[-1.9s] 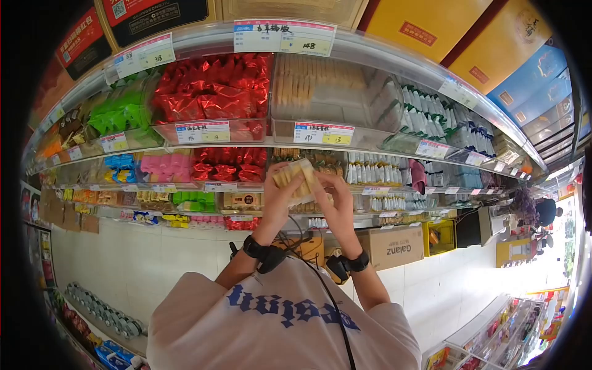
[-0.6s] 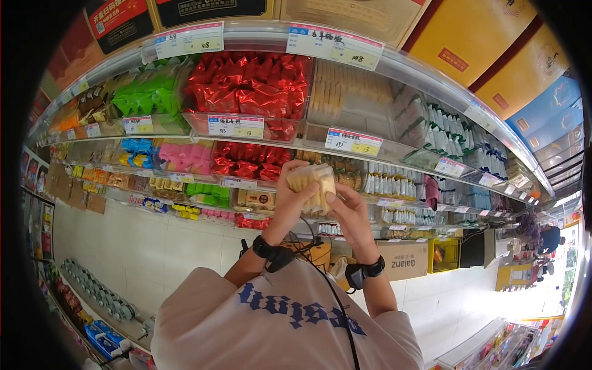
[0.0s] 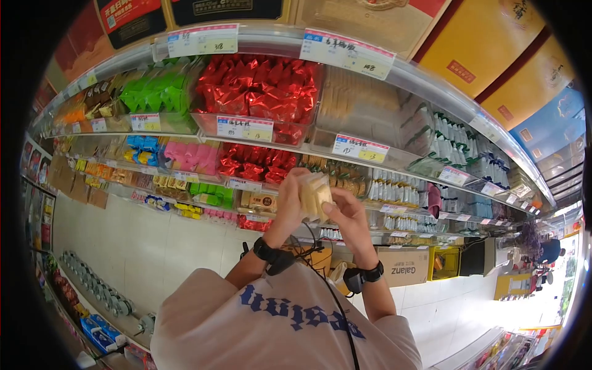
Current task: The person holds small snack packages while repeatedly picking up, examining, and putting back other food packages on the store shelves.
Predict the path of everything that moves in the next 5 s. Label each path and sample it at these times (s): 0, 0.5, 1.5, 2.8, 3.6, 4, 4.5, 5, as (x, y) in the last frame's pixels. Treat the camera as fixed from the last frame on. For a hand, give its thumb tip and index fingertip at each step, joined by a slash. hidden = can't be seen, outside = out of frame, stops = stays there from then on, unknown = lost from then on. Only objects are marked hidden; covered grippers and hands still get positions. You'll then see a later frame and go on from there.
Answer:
stack of clear-wrapped pale biscuit packets: (314, 195) (318, 194) (328, 200) (385, 115) (369, 113) (361, 107) (359, 110) (367, 103)
left hand: (289, 174)/(308, 171) (301, 177)/(312, 164) (307, 174)/(322, 175) (308, 179)/(328, 178) (286, 183)/(307, 187) (274, 186)/(292, 190) (287, 189)/(301, 192) (366, 138)/(367, 127)
right hand: (324, 205)/(323, 190) (324, 202)/(322, 184) (332, 212)/(324, 188) (379, 127)/(388, 104) (357, 110)/(366, 113) (362, 106)/(369, 113) (351, 109)/(353, 103) (361, 103)/(370, 108)

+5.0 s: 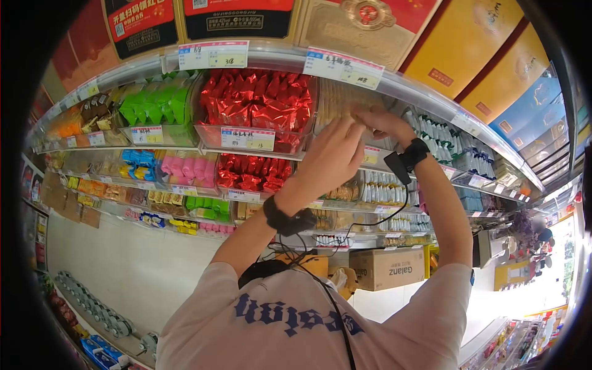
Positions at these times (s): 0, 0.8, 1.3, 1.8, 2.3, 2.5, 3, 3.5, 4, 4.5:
stack of clear-wrapped pale biscuit packets: (357, 111) (367, 122) (365, 122) (367, 121) (368, 123) (368, 122) (377, 121) hidden hidden hidden
left hand: (361, 142)/(361, 132) (358, 130)/(347, 126) (360, 133)/(351, 124) (363, 138)/(354, 139) (361, 136)/(351, 137) (361, 137)/(352, 137) (369, 127)/(361, 126) (381, 222)/(389, 220) (360, 238)/(363, 238) (353, 241)/(356, 239)
right hand: (352, 111)/(360, 116) (371, 133)/(373, 126) (375, 132)/(372, 123) (375, 136)/(373, 123) (379, 137)/(375, 124) (377, 133)/(371, 124) (428, 184)/(426, 165) (366, 239)/(365, 237) (340, 207)/(344, 204) (334, 201)/(334, 199)

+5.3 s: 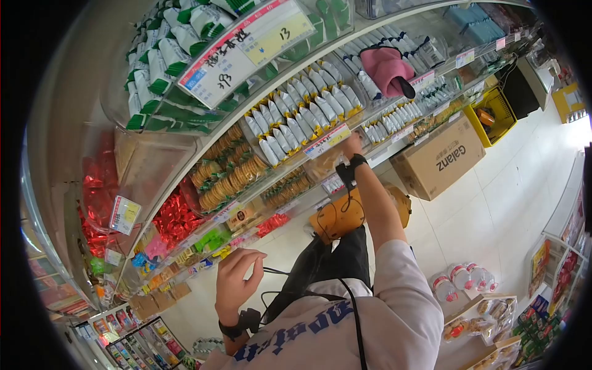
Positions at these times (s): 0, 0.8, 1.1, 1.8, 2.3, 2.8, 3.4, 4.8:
small bunch of clear-wrapped pale biscuit packets: hidden hidden hidden (306, 229) (254, 238) (249, 247) (253, 255) (262, 255)
left hand: (260, 260)/(261, 257) (265, 253)/(267, 250) (269, 252)/(270, 248) (291, 218)/(302, 213) (245, 224)/(267, 209) (245, 232)/(253, 214) (263, 251)/(260, 233) (268, 243)/(267, 234)
right hand: (339, 135)/(346, 129) (332, 132)/(337, 128) (333, 130)/(336, 127) (310, 223)/(308, 216) (305, 241)/(305, 232) (274, 267)/(259, 265) (346, 152)/(341, 147) (320, 132)/(324, 127)

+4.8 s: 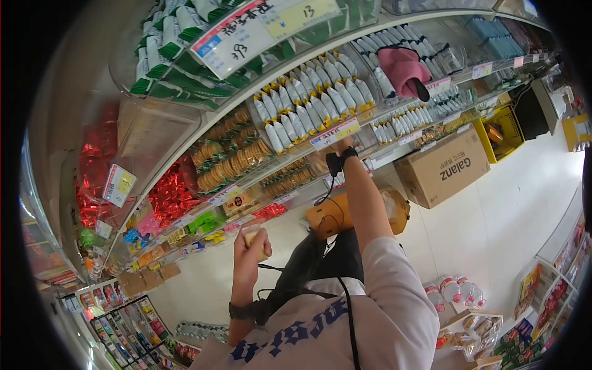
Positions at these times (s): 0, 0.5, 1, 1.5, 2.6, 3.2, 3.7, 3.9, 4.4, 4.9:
small bunch of clear-wrapped pale biscuit packets: (255, 242) (251, 237) (219, 228) (181, 242) (90, 272) (76, 146) (130, 85) (148, 73) hidden hidden
clear-wrapped pale biscuit packets: hidden (340, 159) (243, 233) (186, 244) (90, 272) (72, 140) (129, 78) (148, 66) hidden hidden
left hand: (263, 232)/(263, 221) (249, 222)/(259, 213) (202, 216)/(222, 201) (171, 229)/(182, 214) (88, 287)/(72, 265) (91, 168)/(88, 153) (133, 135)/(150, 98) (126, 128)/(143, 93) (122, 134)/(151, 109) (124, 132)/(152, 108)
right hand: (328, 126)/(332, 121) (347, 153)/(346, 158) (247, 236)/(244, 217) (181, 250)/(176, 237) (118, 294)/(84, 252) (81, 164)/(71, 125) (131, 84)/(126, 58) (149, 74)/(148, 53) (167, 82)/(160, 52) (138, 91)/(147, 78)

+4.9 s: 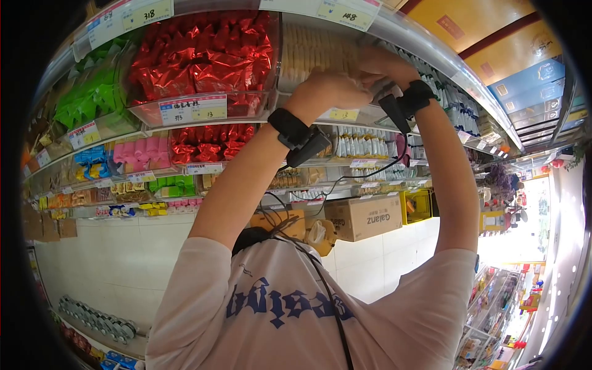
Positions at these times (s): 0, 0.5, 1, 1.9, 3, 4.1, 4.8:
right hand: (356, 72)/(364, 73) (371, 64)/(372, 64) (369, 59)/(369, 59) (369, 63)/(365, 51) (373, 77)/(372, 80) (368, 54)/(366, 47) (366, 78)/(359, 70)

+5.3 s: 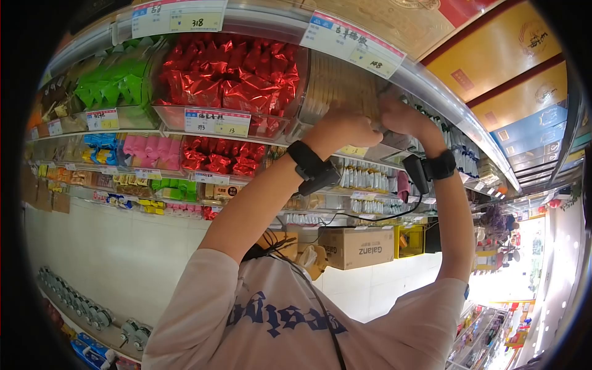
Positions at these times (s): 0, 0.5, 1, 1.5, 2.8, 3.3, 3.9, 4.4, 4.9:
left hand: (373, 134)/(359, 129) (373, 134)/(359, 130) (374, 133)/(360, 128) (377, 138)/(357, 130) (374, 131)/(361, 132) (401, 175)/(405, 172) (342, 222)/(345, 220) (322, 220)/(322, 219) (330, 217)/(329, 215)
right hand: (382, 119)/(384, 116) (381, 115)/(378, 112) (368, 113)/(363, 112) (374, 122)/(370, 117) (377, 232)/(374, 226) (338, 209)/(338, 207) (329, 180)/(337, 177) (318, 171)/(326, 166) (304, 179)/(316, 169)

